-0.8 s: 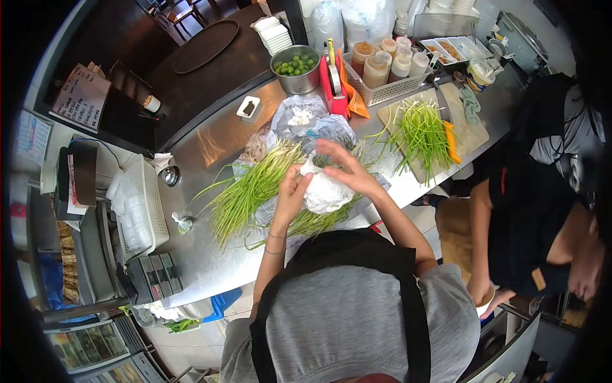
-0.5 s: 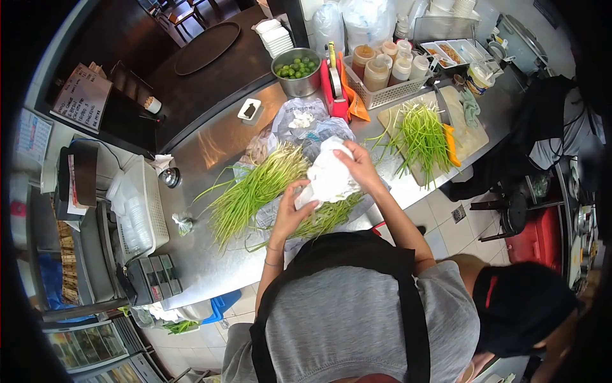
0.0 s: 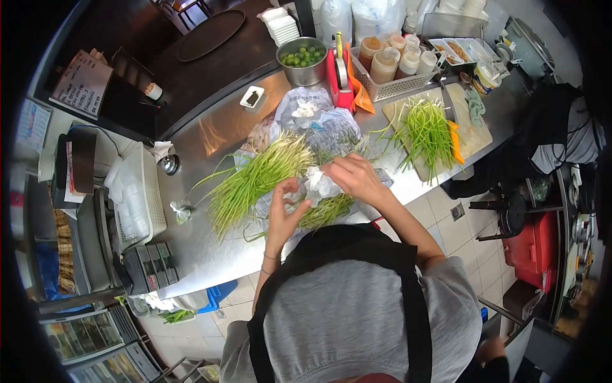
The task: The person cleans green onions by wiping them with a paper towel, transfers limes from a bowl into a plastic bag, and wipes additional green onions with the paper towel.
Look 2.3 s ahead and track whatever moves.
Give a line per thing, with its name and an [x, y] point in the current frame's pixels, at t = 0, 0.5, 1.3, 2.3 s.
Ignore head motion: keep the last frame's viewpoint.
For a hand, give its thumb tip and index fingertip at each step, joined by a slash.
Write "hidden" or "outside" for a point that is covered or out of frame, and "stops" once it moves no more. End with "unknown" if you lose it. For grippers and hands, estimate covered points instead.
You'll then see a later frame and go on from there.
crumpled white paper towel: [320, 186] [352, 162] [355, 162] hidden
left hand: [308, 200]/[296, 182] [277, 179]/[275, 171] [244, 146]/[242, 144] [275, 138]/[275, 136]
right hand: [332, 177]/[328, 170] [363, 154]/[364, 148] [362, 160]/[363, 141] unknown

